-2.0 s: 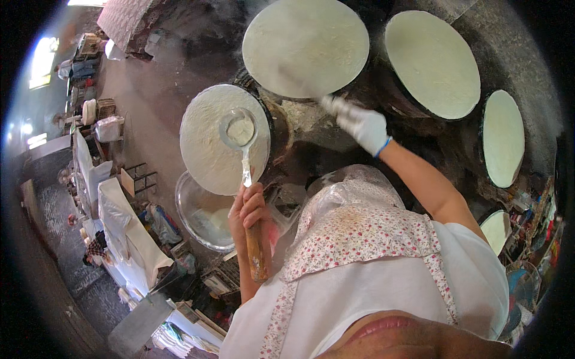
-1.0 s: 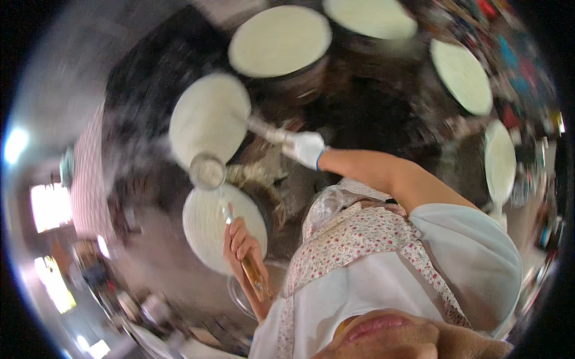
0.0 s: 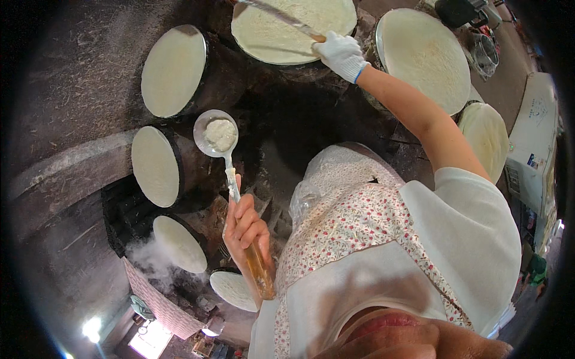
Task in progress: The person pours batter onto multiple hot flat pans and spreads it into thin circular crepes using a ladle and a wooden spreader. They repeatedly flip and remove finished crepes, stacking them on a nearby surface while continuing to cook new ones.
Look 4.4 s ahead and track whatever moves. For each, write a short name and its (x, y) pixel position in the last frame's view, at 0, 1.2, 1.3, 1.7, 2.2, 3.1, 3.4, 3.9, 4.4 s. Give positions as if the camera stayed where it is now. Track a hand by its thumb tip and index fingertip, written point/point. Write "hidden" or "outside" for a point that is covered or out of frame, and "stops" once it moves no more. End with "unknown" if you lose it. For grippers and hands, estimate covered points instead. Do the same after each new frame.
metal ladle with wooden handle: (232, 180) (310, 186) (326, 189) (378, 193) (364, 207) (366, 201) (370, 200) (337, 242) (308, 285)
long spreader spatula with wooden handle: (292, 22) (478, 60) (468, 66) (465, 77) (429, 67) (517, 177) (499, 181) (485, 127) (296, 263)
thin round crepe: (293, 22) (419, 55) (415, 59) (427, 68) (430, 68) (491, 130) (476, 129) (476, 137) (476, 137)
thin round crepe: (423, 61) (423, 61) (423, 61) (426, 67) (430, 74) (485, 137) hidden hidden hidden
left hand: (229, 203)/(237, 176) (302, 209)/(313, 182) (319, 207)/(330, 181) (372, 214)/(379, 186) (358, 224)/(365, 198) (358, 221)/(370, 194) (362, 221)/(371, 195) (335, 258)/(332, 239) (314, 281)/(308, 280)
right hand: (322, 47)/(325, 42) (466, 72)/(464, 66) (462, 84)/(459, 78) (458, 105)/(458, 91) (424, 101)/(424, 82) (517, 164)/(514, 163) (490, 169)/(489, 170) (465, 144)/(467, 131) (320, 255)/(306, 250)

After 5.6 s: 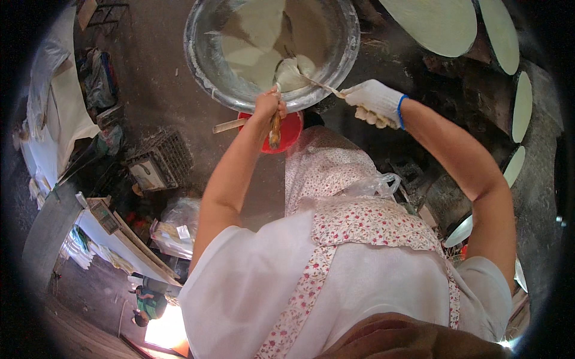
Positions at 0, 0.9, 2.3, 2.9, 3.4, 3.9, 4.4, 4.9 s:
metal ladle with wooden handle: (279, 94) (274, 112) (478, 243) (395, 269) (395, 268) (422, 274) (426, 265) (432, 260)
long spreader spatula with wooden handle: (331, 90) (387, 161) (420, 266) (365, 276) (374, 270) (373, 270) (387, 269) (377, 274)
left hand: (277, 91)/(281, 90) (261, 107)/(261, 141) (481, 240)/(480, 246) (397, 273)/(394, 272) (397, 264)/(394, 269) (424, 270)/(421, 276) (431, 258)/(428, 264) (437, 253)/(433, 259)
right hand: (346, 101)/(338, 97) (390, 210)/(400, 183) (401, 267)/(408, 266) (370, 269)/(363, 269) (382, 259)/(371, 262) (383, 258)/(374, 263) (389, 262)/(382, 265) (384, 264)/(378, 266)

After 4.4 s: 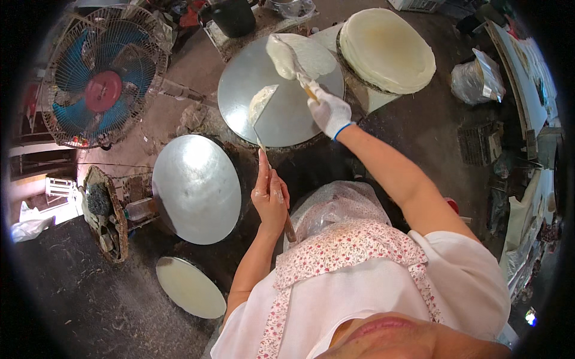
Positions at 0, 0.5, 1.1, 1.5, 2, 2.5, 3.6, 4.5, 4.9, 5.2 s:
metal ladle with wooden handle: (261, 148) (257, 165) (260, 178) (271, 178) (283, 176) (291, 183) (234, 157) (197, 218) (190, 267) (202, 269)
long spreader spatula with wooden handle: (303, 79) (321, 68) (289, 77) (297, 63) (273, 93) (286, 83) (294, 100) (291, 133) (299, 133) (249, 143)
left hand: (272, 174)/(259, 151) (271, 192)/(257, 169) (278, 199)/(261, 180) (293, 198)/(272, 181) (308, 195)/(286, 181) (316, 198)/(293, 187) (255, 168)/(236, 158) (256, 235)/(198, 225) (224, 284)/(192, 270) (230, 285)/(197, 269)
right hand: (315, 102)/(317, 87) (323, 97)/(322, 82) (308, 92)/(303, 80) (314, 86)/(306, 78) (304, 97)/(292, 90) (307, 85)/(293, 77) (314, 87)/(299, 86) (321, 150)/(302, 130) (306, 155)/(296, 135) (272, 163)/(263, 147)

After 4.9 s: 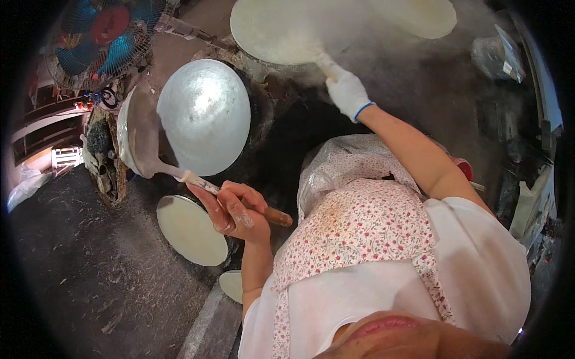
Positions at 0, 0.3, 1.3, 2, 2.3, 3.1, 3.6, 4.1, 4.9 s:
metal ladle with wooden handle: (184, 176) (199, 181) (268, 118) (291, 90) (294, 78) (281, 22) (319, 59) (289, 89) (192, 168)
long spreader spatula with wooden handle: (319, 57) (265, 66) (337, 38) (350, 21) (372, 40) (361, 25) (335, 40) (377, 38) (333, 69)
left hand: (223, 200)/(187, 181) (230, 204)/(193, 183) (304, 157)/(265, 121) (323, 125)/(285, 92) (333, 111)/(283, 82) (288, 28)/(276, 22) (310, 54)/(315, 52) (277, 100)/(286, 81) (184, 173)/(185, 165)
right hand: (326, 79)/(316, 60) (288, 86)/(280, 71) (349, 66)/(337, 52) (364, 46)/(353, 31) (377, 62)/(373, 43) (373, 45)/(364, 32) (363, 50)/(352, 43) (383, 66)/(376, 52) (355, 96)/(353, 81)

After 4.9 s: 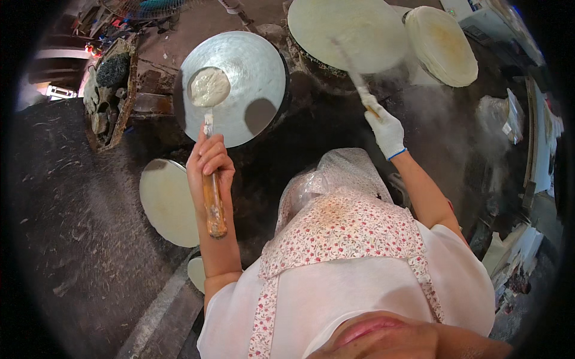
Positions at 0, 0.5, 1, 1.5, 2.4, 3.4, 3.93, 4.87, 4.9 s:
metal ladle with wooden handle: (209, 130) (236, 94) (246, 75) (189, 143) (201, 181) (223, 181) (228, 178) stops
long spreader spatula with wooden handle: (358, 83) (319, 68) (305, 90) (288, 80) (239, 75) (221, 89) (224, 63) (219, 109) (221, 105)
left hand: (199, 133)/(204, 125) (225, 86)/(231, 92) (248, 83)/(246, 68) (198, 148)/(189, 136) (219, 198)/(205, 183) (244, 193)/(226, 183) (253, 186)/(233, 179) (252, 188)/(234, 183) (252, 189)/(235, 184)
right hand: (371, 111)/(373, 98) (334, 106)/(336, 74) (319, 128)/(322, 106) (290, 108)/(290, 89) (259, 92)/(257, 79) (247, 93)/(244, 85) (240, 69)/(235, 65) (236, 98)/(231, 99) (238, 95)/(234, 97)

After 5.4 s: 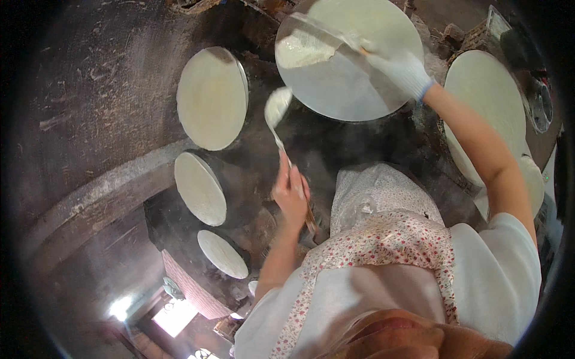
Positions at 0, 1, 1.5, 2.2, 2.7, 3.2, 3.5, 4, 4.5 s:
metal ladle with wooden handle: (281, 148) (276, 144) (159, 191) (211, 185) (236, 192) (245, 208) (256, 213) (251, 210) (255, 204)
long spreader spatula with wooden handle: (349, 41) (399, 103) (288, 82) (336, 109) (330, 116) (380, 101) (388, 81) (368, 102) (388, 104)
left hand: (294, 166)/(284, 147) (283, 169)/(277, 145) (181, 214)/(159, 188) (219, 211)/(211, 190) (243, 218)/(236, 196) (260, 234)/(245, 212) (269, 237)/(254, 217) (269, 234)/(255, 213) (269, 232)/(255, 208)
right hand: (370, 62)/(364, 55) (420, 138)/(422, 116) (289, 113)/(289, 88) (320, 139)/(331, 119) (338, 155)/(343, 136) (381, 145)/(382, 125) (384, 112)/(383, 95) (375, 143)/(374, 123) (387, 150)/(395, 130)

